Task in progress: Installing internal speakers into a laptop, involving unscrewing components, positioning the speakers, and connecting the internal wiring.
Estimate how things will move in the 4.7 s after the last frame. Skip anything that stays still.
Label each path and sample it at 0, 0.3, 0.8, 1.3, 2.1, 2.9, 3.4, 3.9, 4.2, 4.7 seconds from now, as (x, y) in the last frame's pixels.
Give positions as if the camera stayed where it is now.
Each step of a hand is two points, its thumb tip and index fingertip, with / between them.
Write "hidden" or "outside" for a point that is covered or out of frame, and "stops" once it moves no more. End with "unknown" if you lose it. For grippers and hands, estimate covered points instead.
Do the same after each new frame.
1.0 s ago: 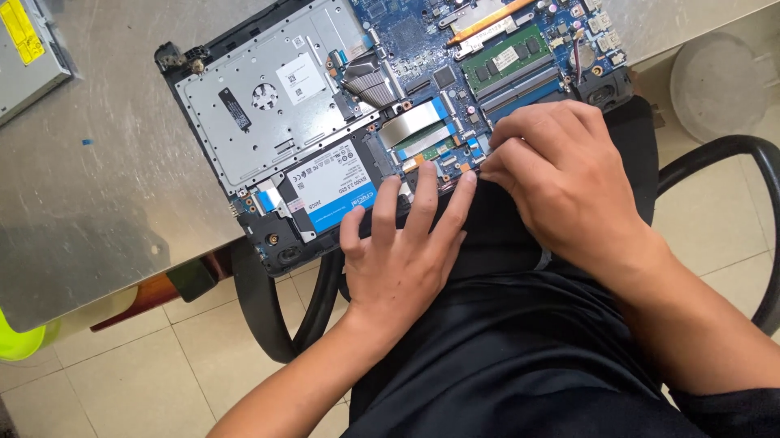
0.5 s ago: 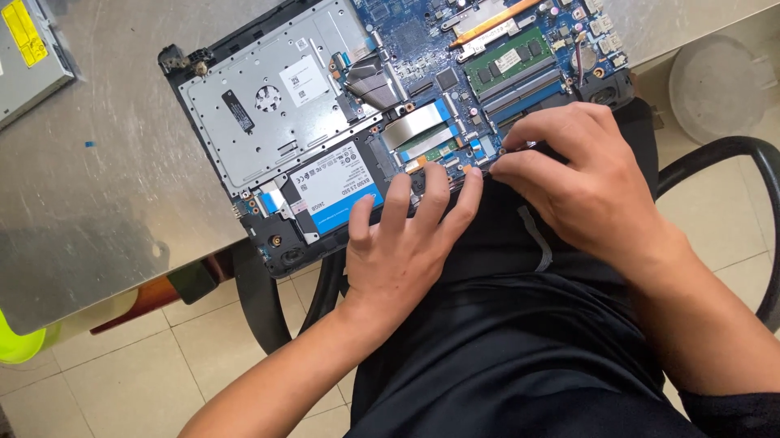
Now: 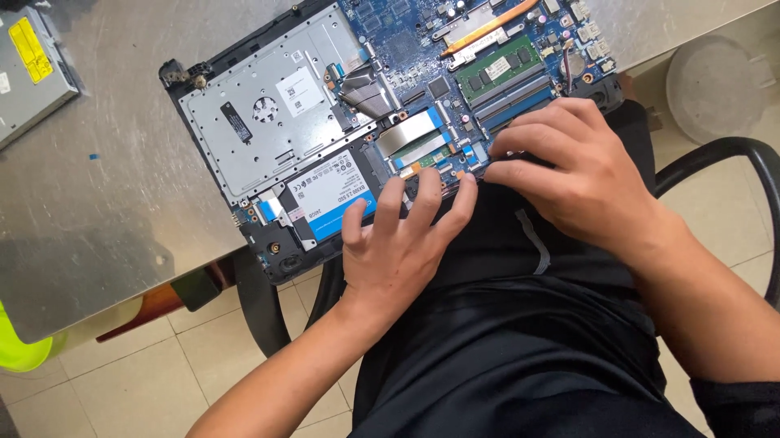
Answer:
thin red and black speaker wire: (480, 175) (487, 169) (487, 169) (502, 159) (503, 161) (503, 161) (493, 164) (487, 166) stops
left hand: (430, 194)/(460, 179) (441, 193)/(461, 178) (450, 192)/(472, 172) (454, 193)/(481, 170) (474, 213)/(482, 172) (470, 201)/(483, 172) (476, 203)/(480, 177) (477, 203)/(483, 170) (473, 207)/(480, 180) (471, 206)/(480, 179)
right hand: (498, 169)/(488, 169) (503, 159)/(505, 152) (492, 160)/(506, 150) (524, 149)/(528, 132) (587, 127)/(597, 75) (578, 122)/(592, 78) (497, 154)/(511, 147) (491, 160)/(492, 154) (490, 165)/(499, 161) (491, 173)/(499, 167)

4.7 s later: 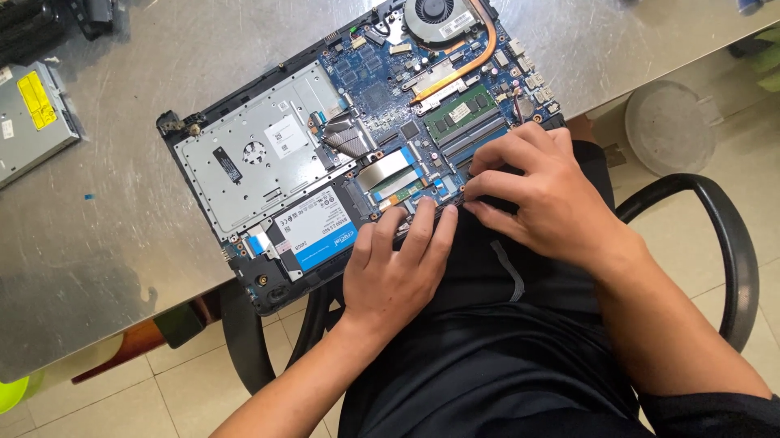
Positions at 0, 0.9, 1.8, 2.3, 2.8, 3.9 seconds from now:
thin red and black speaker wire: (461, 202) (470, 196) (469, 192) stops
left hand: (444, 235)/(451, 210) (450, 227)/(456, 204) (451, 231)/(462, 196) (446, 219)/(463, 200) (447, 220)/(463, 199) (453, 231)/(465, 194)
right hand: (461, 204)/(468, 198) (477, 192)/(480, 183) (476, 184)/(477, 180) (478, 188)/(482, 181) (473, 186)/(480, 182) (522, 160)/(550, 120)

